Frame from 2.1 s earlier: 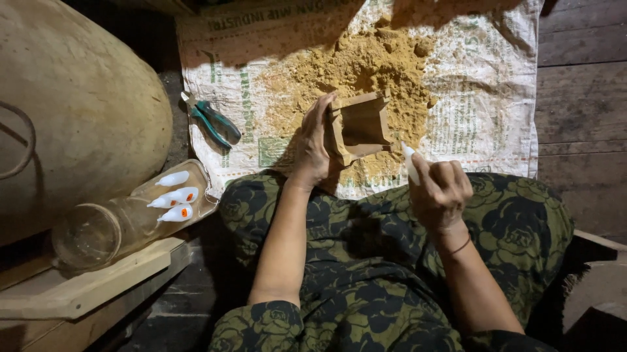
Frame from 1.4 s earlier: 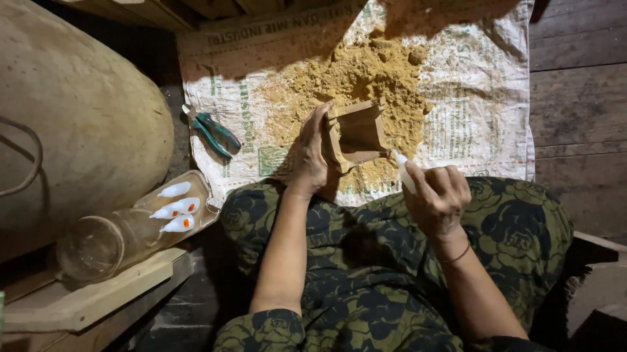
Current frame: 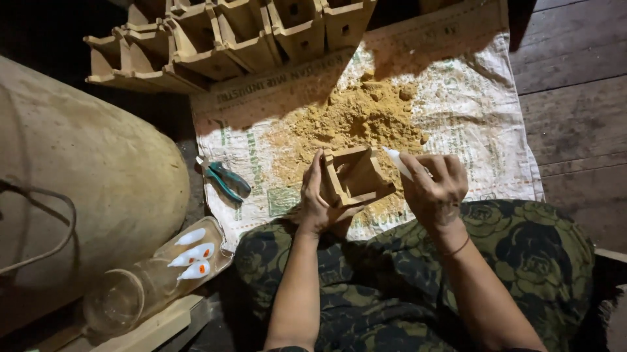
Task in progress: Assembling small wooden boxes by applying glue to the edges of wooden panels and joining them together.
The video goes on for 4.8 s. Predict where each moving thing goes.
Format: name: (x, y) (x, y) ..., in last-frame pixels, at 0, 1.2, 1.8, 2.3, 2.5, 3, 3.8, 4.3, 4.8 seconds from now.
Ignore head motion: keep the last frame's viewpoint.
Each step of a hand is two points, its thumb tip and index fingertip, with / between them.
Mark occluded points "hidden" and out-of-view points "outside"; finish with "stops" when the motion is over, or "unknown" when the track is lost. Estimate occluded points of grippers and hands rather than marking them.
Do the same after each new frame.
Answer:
small wooden box: (357, 177) (356, 178) (356, 178) (363, 183) (363, 186) (363, 188) (350, 190) stops
white glue bottle: (400, 163) (388, 163) (391, 164) (389, 163) (375, 167) (372, 168) (359, 170) stops
left hand: (363, 211)/(318, 150) (364, 209)/(321, 150) (365, 209)/(322, 152) (368, 214)/(332, 153) stops
right hand: (407, 159)/(402, 157) (396, 163)/(389, 161) (402, 162)/(393, 162) (395, 162)/(392, 155) (392, 169)/(380, 162) (388, 171)/(375, 161) (361, 173)/(363, 164) (362, 172)/(361, 168) (360, 174)/(356, 169)

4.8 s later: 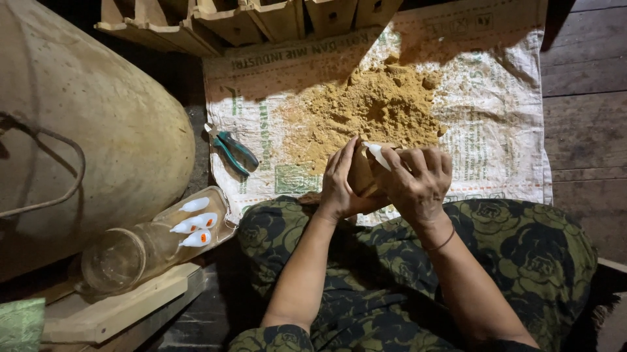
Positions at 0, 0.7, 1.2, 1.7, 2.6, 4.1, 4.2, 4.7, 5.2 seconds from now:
small wooden box: (364, 173) (366, 174) (369, 174) (376, 176) (390, 184) (357, 152) (358, 151) (366, 153) (473, 17)
white glue bottle: (378, 154) (382, 155) (384, 155) (397, 161) (423, 214) (454, 154) stops
left hand: (384, 194)/(356, 138) (381, 193)/(355, 137) (383, 197)/(358, 138) (382, 196)/(358, 136) (392, 213)/(370, 150) (370, 180)/(312, 128) (370, 180)/(313, 127) (366, 179)/(330, 132) (316, 132)/(292, 115)
right hand: (382, 157)/(380, 151) (384, 156)/(387, 150) (392, 159)/(389, 151) (406, 163)/(406, 154) (421, 213)/(424, 205) (457, 163)/(467, 154) (454, 166)/(466, 154) (403, 184)/(374, 167) (516, 48)/(494, 42)

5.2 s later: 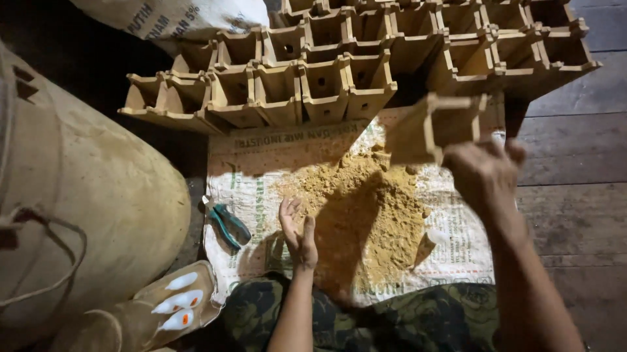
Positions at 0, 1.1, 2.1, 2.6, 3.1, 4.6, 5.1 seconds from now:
small wooden box: (441, 130) (417, 78) (416, 75) stops
small wooden box with a hole: (464, 65) (464, 65) (471, 63) (480, 74) (389, 248) (365, 252) (362, 244)
left hand: (307, 216)/(287, 195) (311, 211)/(292, 197) (312, 210)/(305, 199) (309, 212)/(304, 198) (310, 216)/(310, 200) (345, 236)/(349, 217) (335, 229)/(341, 212)
right hand: (479, 155)/(460, 150) (433, 93)/(414, 86) (471, 91)/(465, 80) (514, 96)/(505, 87) (431, 260)/(401, 236) (419, 131)/(427, 105) (437, 105)/(428, 84)

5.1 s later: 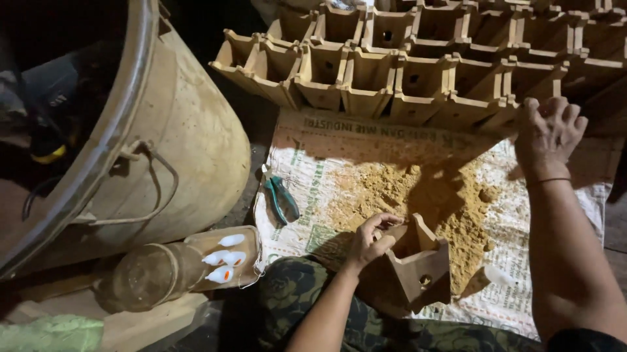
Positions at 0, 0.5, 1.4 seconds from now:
small wooden box: (529, 93) (555, 120) (467, 286)
left hand: (389, 238)/(398, 221) (370, 217)/(379, 215) (467, 309)/(485, 303)
right hand: (536, 135)/(534, 108) (548, 146)/(550, 152) (457, 324)/(475, 320)

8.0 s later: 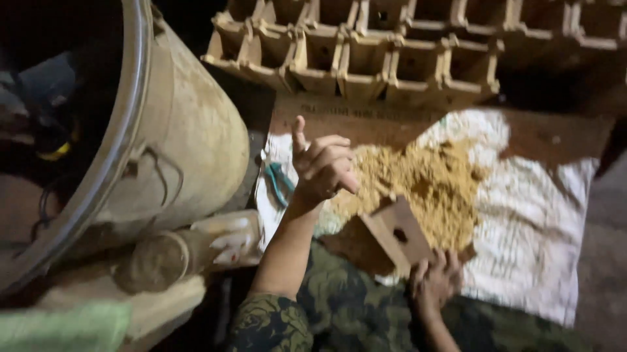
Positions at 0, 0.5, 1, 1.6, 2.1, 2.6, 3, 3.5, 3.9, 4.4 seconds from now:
small wooden box with a hole: (397, 238) (397, 238) (392, 234) (399, 231) (391, 233) (388, 236) (385, 233) stops
left hand: (365, 195)/(348, 166) (374, 263)/(372, 251) (381, 235)/(371, 209) (384, 240)/(369, 238) (370, 227)/(368, 223) (373, 234)/(350, 239) (370, 234)/(354, 238) (376, 244)/(369, 226) (371, 245)/(362, 223) (374, 244)/(363, 225)
right hand: (425, 264)/(438, 251) (441, 276)/(452, 268) (406, 270)/(441, 250) (435, 245)/(457, 225) (453, 208)/(458, 199) (450, 205)/(451, 202) (434, 245)/(439, 242) (424, 243)/(437, 229) (422, 237)/(433, 225) (429, 234)/(438, 214)

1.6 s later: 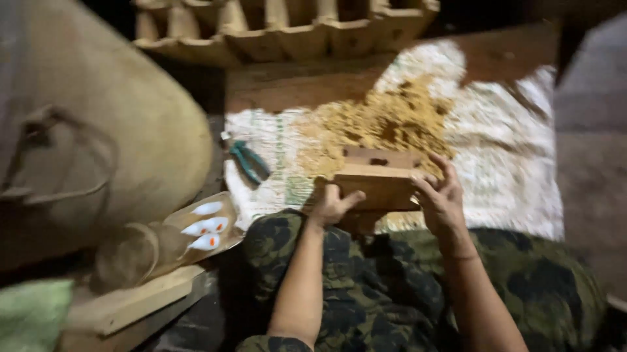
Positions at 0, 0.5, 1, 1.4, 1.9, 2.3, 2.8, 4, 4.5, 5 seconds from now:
small wooden box with a hole: (379, 180) (374, 186) (369, 186) (366, 186) (369, 186) (364, 186) (366, 185) (375, 181) (368, 183) (367, 184)
left hand: (365, 189)/(351, 193) (350, 182)/(348, 180) (351, 184)/(330, 195) (349, 187)/(335, 194) (359, 198)/(350, 183) (356, 201)/(343, 183) (357, 199)/(344, 183) (364, 192)/(346, 189) (366, 197)/(352, 180) (366, 202)/(351, 185)
right hand: (412, 180)/(431, 157) (427, 145)/(431, 134) (424, 143)/(425, 140) (412, 181)/(416, 177) (401, 181)/(412, 164) (399, 176)/(408, 162) (405, 171)/(411, 151) (423, 175)/(422, 174) (409, 178)/(413, 174) (395, 174)/(404, 163)

